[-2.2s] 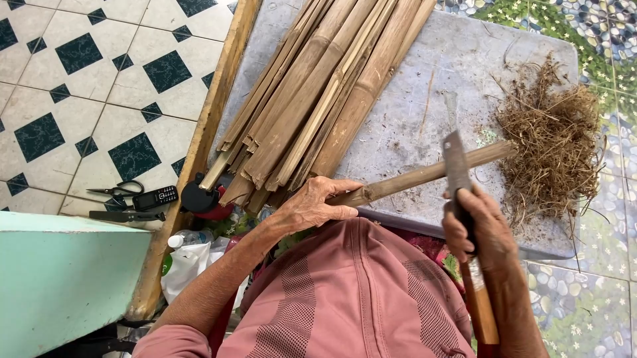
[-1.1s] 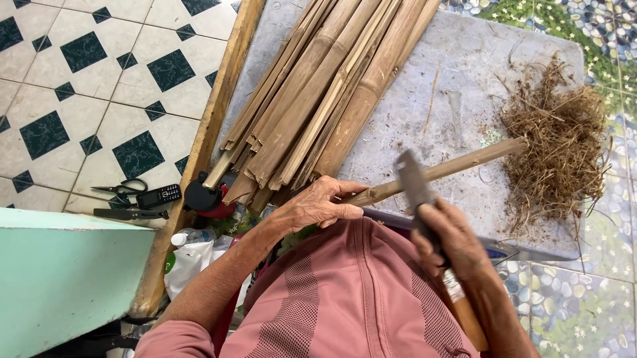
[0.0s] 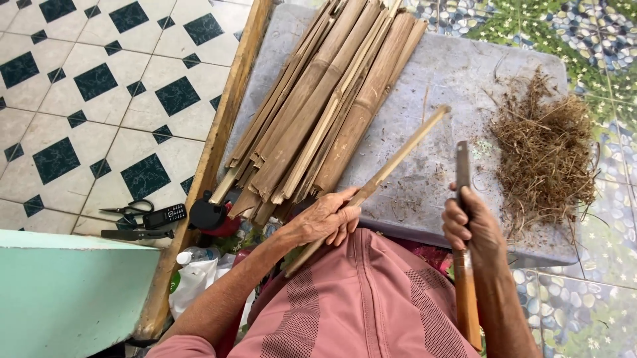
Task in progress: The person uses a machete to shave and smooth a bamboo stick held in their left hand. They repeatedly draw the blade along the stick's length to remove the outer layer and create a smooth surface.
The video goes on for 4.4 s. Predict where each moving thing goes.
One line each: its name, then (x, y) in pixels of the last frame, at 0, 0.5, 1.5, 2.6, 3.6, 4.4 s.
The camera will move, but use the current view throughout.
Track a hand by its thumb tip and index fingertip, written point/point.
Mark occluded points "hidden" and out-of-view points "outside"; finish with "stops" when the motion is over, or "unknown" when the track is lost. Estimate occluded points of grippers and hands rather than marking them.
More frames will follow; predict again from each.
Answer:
machete with wooden handle: (464, 239) (457, 239) (458, 230) (453, 220) stops
split bamboo stick: (367, 190) (369, 196) (400, 206) (412, 192) (409, 192) (407, 192)
left hand: (361, 210)/(369, 192) (363, 214)/(374, 189) (392, 229)/(410, 207) (394, 218)/(410, 200) (389, 221)/(411, 202) (391, 213)/(408, 199)
right hand: (467, 191)/(456, 186) (454, 191)/(437, 183) (457, 195)/(438, 182) (449, 197)/(434, 189) stops

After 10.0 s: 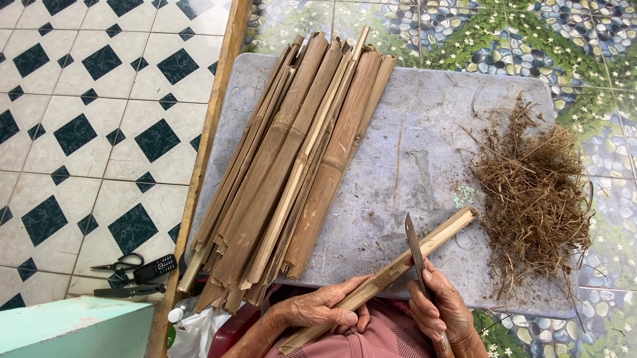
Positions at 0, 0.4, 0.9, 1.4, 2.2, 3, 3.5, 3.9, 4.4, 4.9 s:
machete with wooden handle: (429, 299) (429, 299) (437, 314) outside outside outside (460, 347) (429, 357) (471, 330) (459, 323)
split bamboo stick: (378, 280) (379, 280) (376, 274) (381, 284) (373, 294) (368, 291) (362, 290) (361, 286) (355, 288) (350, 285)
left hand: (356, 319)/(382, 279) (356, 320)/(382, 280) (353, 314)/(371, 272) (351, 310)/(359, 290) (351, 318)/(350, 297) (347, 312)/(349, 296) (341, 309)/(342, 292) (343, 304)/(343, 288) stops
right hand: (424, 276)/(408, 264) (423, 275)/(408, 265) (423, 278)/(416, 271) (416, 324)/(409, 273) (407, 326)/(400, 277) (418, 315)/(411, 270) (444, 294)/(441, 259) (407, 309)/(402, 265) (460, 278)/(458, 250) (451, 274)/(465, 235)

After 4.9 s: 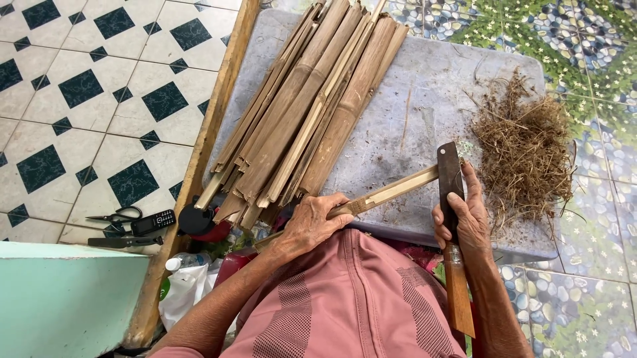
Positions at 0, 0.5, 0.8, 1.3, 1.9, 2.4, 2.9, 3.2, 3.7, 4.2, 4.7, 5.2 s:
right hand: (451, 194)/(465, 163) (452, 195)/(465, 164) (453, 195)/(466, 164) (452, 194)/(471, 162) (454, 194)/(467, 163) (460, 193)/(467, 167) (458, 193)/(459, 173) (457, 192)/(458, 175) (457, 192)/(457, 174) (457, 193)/(457, 175) (458, 193)/(459, 173) (459, 193)/(462, 171)

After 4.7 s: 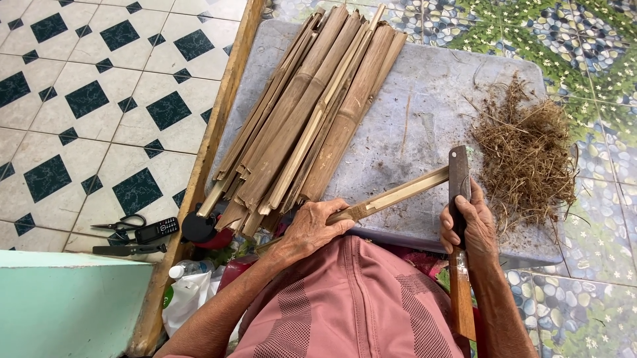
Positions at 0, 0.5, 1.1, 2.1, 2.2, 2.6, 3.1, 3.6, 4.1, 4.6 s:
machete with wooden handle: (460, 241) (461, 240) (492, 251) (491, 250) (494, 250) (477, 262) (427, 278) (439, 266) (474, 257) (486, 255)
right hand: (460, 198)/(461, 178) (461, 198)/(463, 176) (494, 201)/(495, 166) (487, 204)/(498, 166) (505, 202)/(511, 169) (472, 211)/(468, 182) (406, 231)/(399, 199) (425, 220)/(419, 193) (462, 209)/(454, 185) (476, 204)/(467, 180)

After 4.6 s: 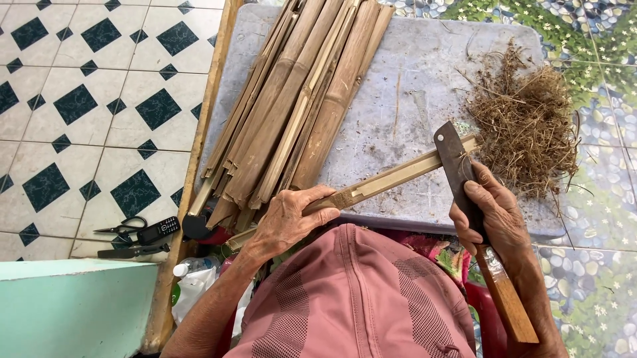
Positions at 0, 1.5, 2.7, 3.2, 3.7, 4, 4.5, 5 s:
machete with wooden handle: (481, 235) (418, 262) (439, 246) (404, 266) (408, 264) (418, 259) (473, 230) (423, 255)
split bamboo stick: (354, 193) (355, 187) (367, 189) (363, 180) (366, 181) (374, 182) (364, 190) (363, 194)
left hand: (338, 213)/(340, 195) (339, 206)/(338, 190) (332, 213)/(351, 182) (348, 213)/(351, 182) (343, 213)/(349, 183) (339, 218)/(349, 185) (332, 221)/(343, 187) (339, 214)/(342, 197)
right hand: (468, 183)/(458, 158) (393, 219)/(385, 186) (421, 199)/(414, 168) (376, 225)/(363, 188) (382, 220)/(372, 194) (393, 216)/(386, 191) (464, 183)/(465, 166) (403, 212)/(396, 187)

